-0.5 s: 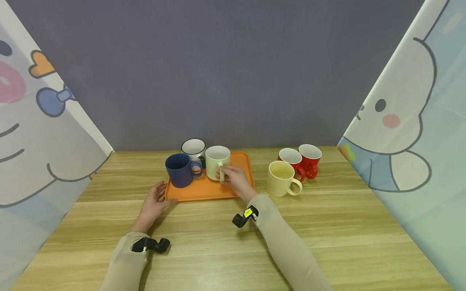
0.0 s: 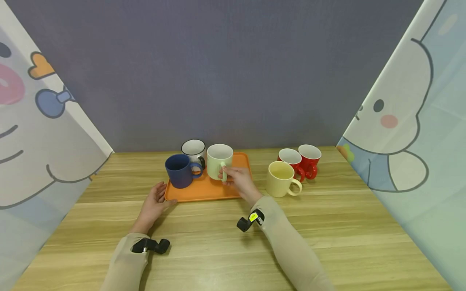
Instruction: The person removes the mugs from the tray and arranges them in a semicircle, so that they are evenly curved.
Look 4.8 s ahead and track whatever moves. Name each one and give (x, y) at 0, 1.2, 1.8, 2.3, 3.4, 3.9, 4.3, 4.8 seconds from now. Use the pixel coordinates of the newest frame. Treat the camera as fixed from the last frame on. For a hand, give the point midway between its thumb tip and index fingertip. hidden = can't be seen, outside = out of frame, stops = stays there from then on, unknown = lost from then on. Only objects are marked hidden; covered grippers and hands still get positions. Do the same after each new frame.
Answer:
pale green mug: (219, 162) (268, 134) (301, 132) (323, 139) (342, 161) (335, 168) stops
right hand: (219, 170) (274, 146) (308, 146) (331, 151) (349, 171) (343, 176) stops

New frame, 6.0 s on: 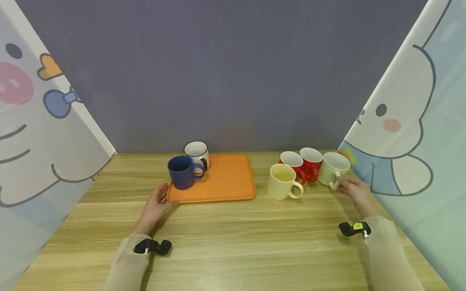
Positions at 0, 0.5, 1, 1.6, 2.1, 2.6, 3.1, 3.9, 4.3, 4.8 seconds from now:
right hand: (343, 179) (348, 170) (318, 158) (274, 151) (243, 159) (215, 165) (203, 163) stops

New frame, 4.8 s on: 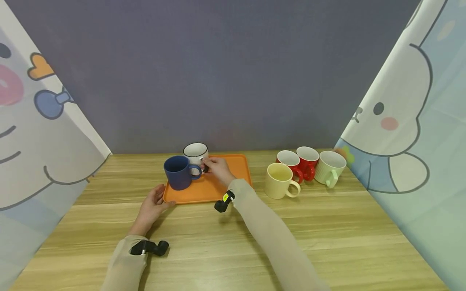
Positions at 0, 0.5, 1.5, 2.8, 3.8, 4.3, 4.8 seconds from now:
white mug with black rim: (196, 157) (204, 161) (213, 155) (259, 141) (314, 145) (337, 152) (357, 158)
right hand: (199, 162) (208, 163) (222, 160) (273, 150) (330, 155) (353, 164) (372, 171)

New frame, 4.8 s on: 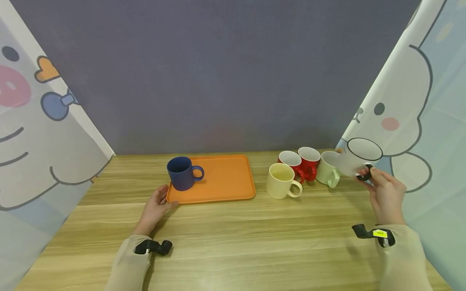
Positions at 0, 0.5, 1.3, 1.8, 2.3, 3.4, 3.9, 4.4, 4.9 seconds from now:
white mug with black rim: (359, 158) (370, 164) (358, 184) (354, 185) hidden (354, 185) stops
right hand: (374, 171) (386, 177) (374, 193) (369, 196) unknown

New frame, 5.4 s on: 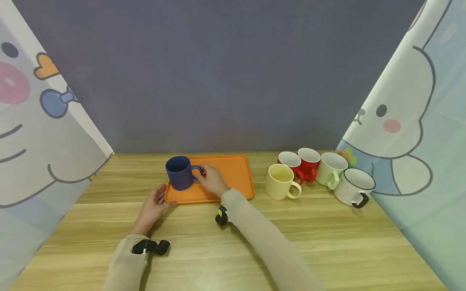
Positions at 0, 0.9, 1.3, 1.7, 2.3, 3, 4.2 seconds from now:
dark blue mug: (179, 173) (181, 172) (183, 173) (191, 169) (204, 163) (220, 156) (256, 162)
right hand: (192, 172) (192, 174) (194, 176) (202, 173) (216, 167) (235, 160) (277, 170)

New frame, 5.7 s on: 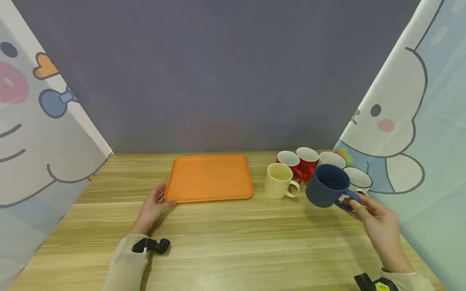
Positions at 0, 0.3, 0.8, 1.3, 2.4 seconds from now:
dark blue mug: (327, 185) (333, 190) (338, 198) (344, 203) (347, 203)
right hand: (353, 199) (357, 205) (361, 214) (368, 218) (373, 214)

